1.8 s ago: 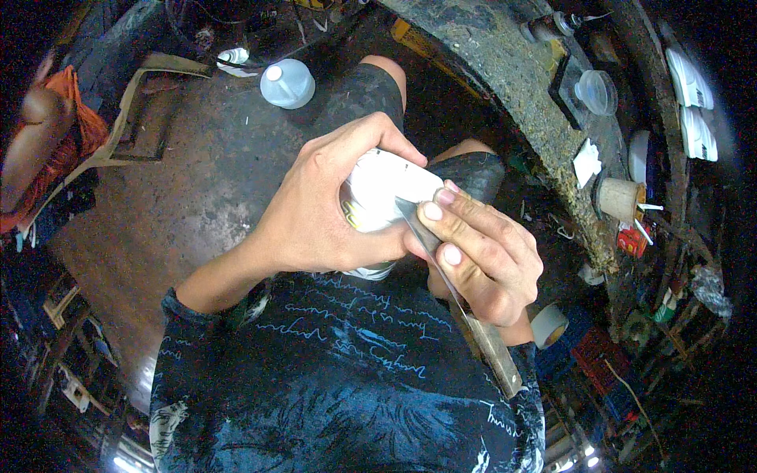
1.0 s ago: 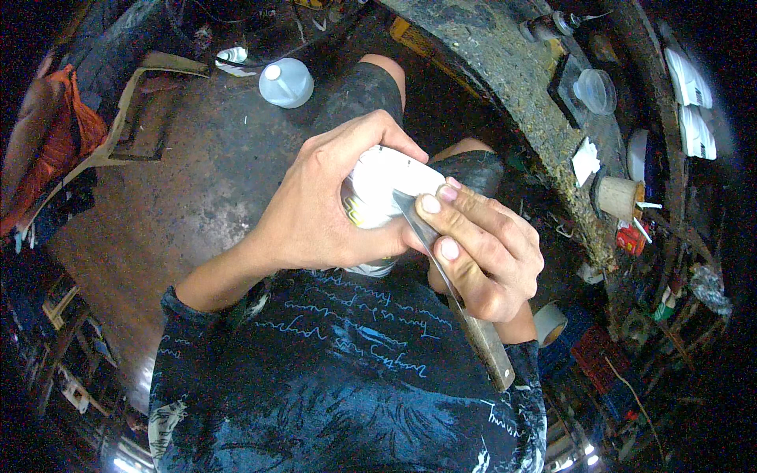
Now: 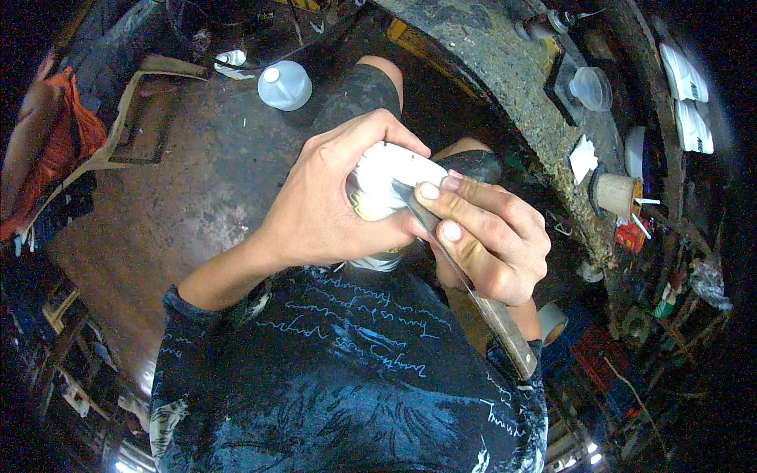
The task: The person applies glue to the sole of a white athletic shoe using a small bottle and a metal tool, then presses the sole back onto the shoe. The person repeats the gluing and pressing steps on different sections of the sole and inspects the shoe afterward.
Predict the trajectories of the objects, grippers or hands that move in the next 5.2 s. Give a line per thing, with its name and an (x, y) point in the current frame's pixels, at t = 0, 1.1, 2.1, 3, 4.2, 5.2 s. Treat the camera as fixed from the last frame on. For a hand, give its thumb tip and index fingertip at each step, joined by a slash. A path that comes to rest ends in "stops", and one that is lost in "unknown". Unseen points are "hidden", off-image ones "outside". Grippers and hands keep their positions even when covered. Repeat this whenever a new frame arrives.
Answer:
white Yonex athletic shoe: (383, 190) (412, 195) (326, 142) (452, 171) (445, 175) (445, 176)
knife with wooden handle: (465, 281) (569, 268) (425, 140) hidden hidden (504, 108)
left hand: (423, 228)/(416, 156) (452, 223)/(434, 160) (350, 104)/(347, 70) (367, 113)/(339, 82) (354, 124)/(360, 107) (404, 145)/(413, 115)
right hand: (422, 222)/(451, 232) (525, 244)/(543, 223) (369, 172)/(380, 118) (493, 153)/(457, 120) (502, 169)/(447, 112) (490, 168)/(459, 122)

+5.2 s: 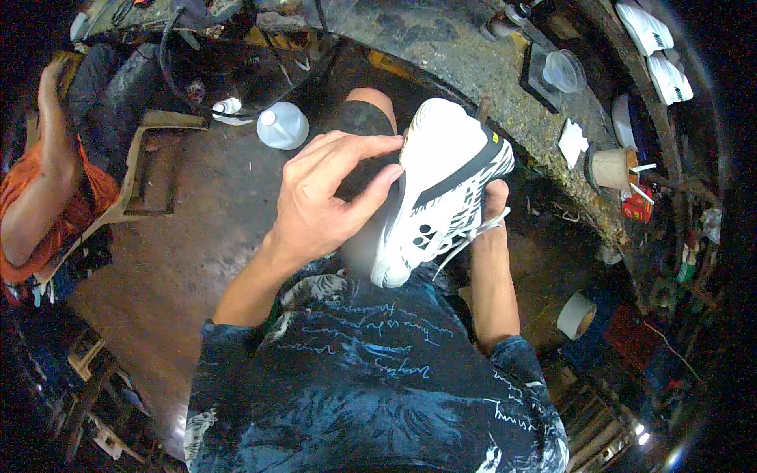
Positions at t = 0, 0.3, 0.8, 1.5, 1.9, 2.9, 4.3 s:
white Yonex athletic shoe: (441, 189) (430, 190) (407, 234) (417, 260) (423, 266) (418, 258) (418, 256)
knife with wooden handle: (484, 112) (488, 140) (460, 226) (526, 294) (535, 297) (492, 316) (498, 302)
left hand: (391, 171)/(393, 143) (372, 157)/(385, 132) (385, 221)/(391, 175) (417, 274)/(422, 218) (426, 284)/(436, 227) (426, 276)/(430, 218) (422, 279)/(434, 216)
right hand: (481, 173)/(446, 135) (465, 199)/(439, 143) (410, 260)/(416, 184) (492, 316)/(486, 280) (490, 319)/(489, 282) (453, 297)/(455, 287) (467, 293)/(456, 274)

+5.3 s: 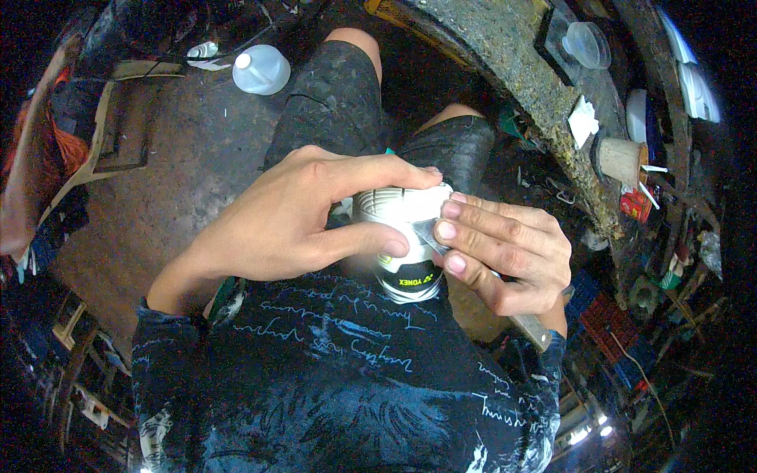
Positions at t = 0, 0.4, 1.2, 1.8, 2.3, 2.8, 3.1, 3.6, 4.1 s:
white Yonex athletic shoe: (402, 229) (402, 230) (399, 224) (398, 220) (408, 215) (389, 216) (393, 210) (319, 181) (305, 170)
knife with wooden handle: (487, 287) (484, 288) (474, 286) (468, 283) (572, 231) (541, 57) (527, 30) (502, 23) (502, 23)
small glue bottle with needle nozzle: hidden hidden hidden hidden hidden outside outside outside (497, 88)
left hand: (402, 248)/(428, 181) (396, 252)/(429, 178) (402, 249)/(430, 185) (401, 245)/(430, 177) (390, 215)/(422, 157) (358, 177)/(378, 143) (375, 179)/(390, 139) (277, 129)/(312, 104) (244, 94)/(291, 113)
right hand: (446, 252)/(463, 259) (437, 252)/(457, 256) (425, 246)/(457, 260) (417, 241)/(441, 244) (541, 254)/(544, 212) (498, 51)/(522, 55) (488, 23)/(520, 29) outside (503, 80)/(510, 60)

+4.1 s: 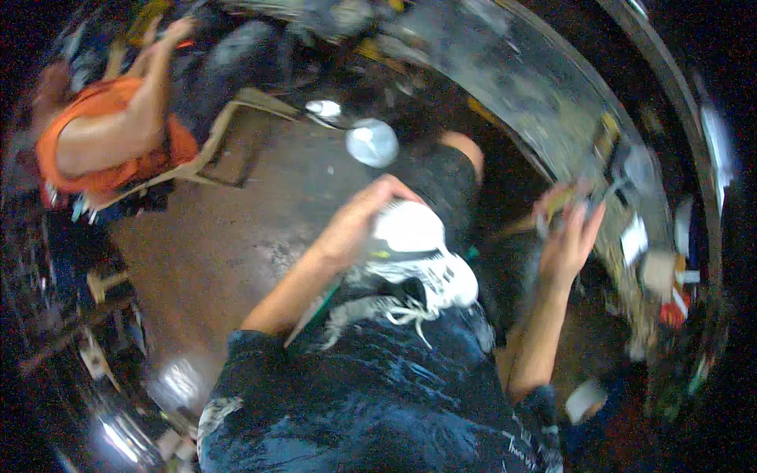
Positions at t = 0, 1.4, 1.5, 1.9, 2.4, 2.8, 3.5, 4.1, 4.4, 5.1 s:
white Yonex athletic shoe: (416, 254) (432, 266) (432, 266) (432, 268) (430, 268) (430, 268) (425, 266) (420, 264) (418, 265) (414, 266)
small glue bottle with needle nozzle: (568, 210) (526, 286) (527, 285) (526, 287) (524, 287) (525, 288) (526, 289) (523, 287) (521, 285) (515, 279)
left hand: (385, 181)/(413, 204) (452, 277)/(443, 233) (453, 277)/(444, 231) (451, 277)/(443, 231) (449, 277)/(442, 230) (447, 278)/(441, 230) (444, 276)/(436, 229) (437, 271)/(431, 225) (431, 270)/(428, 223) (421, 263)/(421, 218)
right hand: (573, 205)/(581, 185) (511, 291)/(535, 256) (512, 290)/(535, 254) (514, 290)/(535, 254) (513, 290)/(534, 256) (513, 292)/(535, 257) (514, 293)/(536, 259) (513, 291)/(534, 257) (511, 291)/(531, 255) (509, 289)/(525, 256)

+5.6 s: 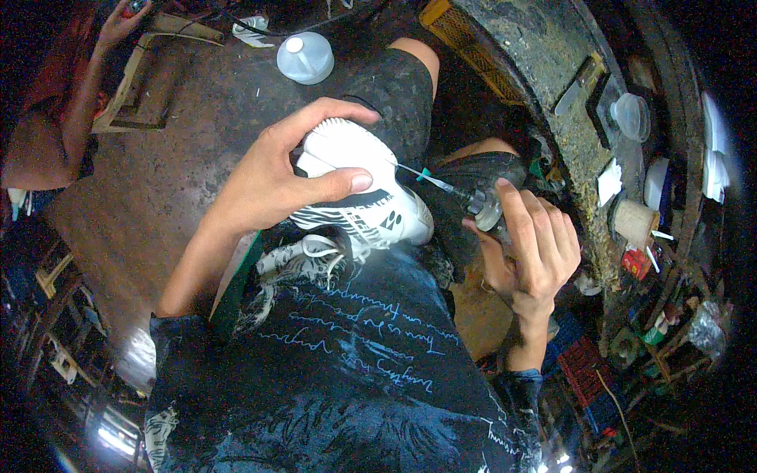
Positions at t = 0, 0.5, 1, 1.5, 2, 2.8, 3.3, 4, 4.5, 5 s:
white Yonex athletic shoe: (358, 193) (361, 198) (360, 200) (389, 200) (389, 197) (387, 195) (389, 198) (378, 196) (377, 193) (389, 202)
knife with wooden handle: (576, 85) (576, 85) (576, 85) (576, 85) (576, 85) (576, 85) (575, 94) (493, 200) (495, 232) (495, 253)
small glue bottle with needle nozzle: (491, 210) (490, 212) (502, 205) (565, 36) (554, 21) (557, 32) (557, 32) (557, 32) hidden hidden
left hand: (367, 181)/(370, 125) (367, 182)/(369, 125) (356, 182)/(364, 124) (376, 164)/(384, 124) (388, 173)/(396, 134) (386, 181)/(395, 130) (386, 175)/(395, 129) (386, 188)/(391, 136) (392, 204)/(403, 148) (411, 217)/(420, 162)
right hand: (485, 223)/(504, 181) (482, 223)/(503, 183) (475, 210)/(507, 176) (557, 25)/(583, 33) (539, 7)/(565, 19) (587, 86)/(598, 101) (580, 80)/(579, 91) (462, 191)/(503, 187) (437, 207)/(478, 206) (441, 224)/(483, 224)

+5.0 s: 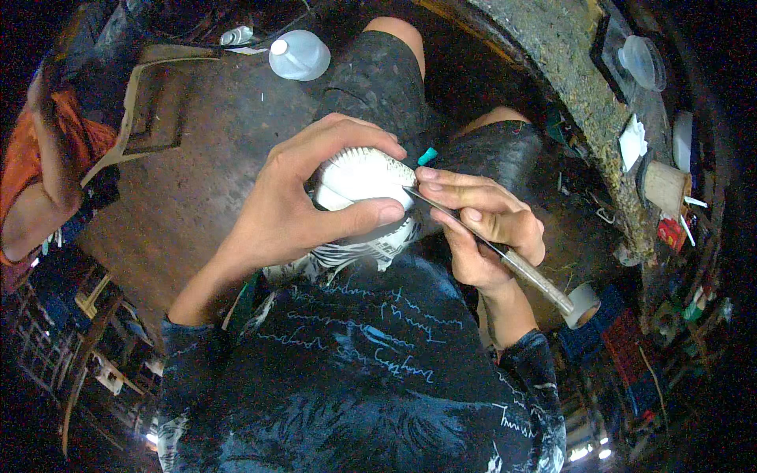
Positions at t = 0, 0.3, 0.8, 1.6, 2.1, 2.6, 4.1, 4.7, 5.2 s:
white Yonex athletic shoe: (364, 201) (365, 200) (368, 206) (383, 218) (385, 220) (388, 221) (438, 252) (448, 253) (447, 242)
knife with wooden handle: (490, 245) (477, 257) (459, 273) (465, 281) (470, 279) (476, 274) (516, 306) (536, 288) (545, 276)
left hand: (392, 213)/(393, 153) (395, 216)/(396, 155) (400, 216)/(403, 157) (401, 233)/(420, 168) (407, 236)/(425, 169) (413, 235)/(430, 169) (443, 267)/(478, 198) (455, 206)/(469, 185) (444, 204)/(469, 172)
right hand: (427, 217)/(469, 214) (420, 217)/(468, 222) (426, 244)/(462, 247) (455, 242)/(460, 249) (459, 241)/(486, 266) (457, 245)/(491, 265) (500, 265)/(516, 279) (513, 245)/(536, 245) (503, 229)/(540, 233)

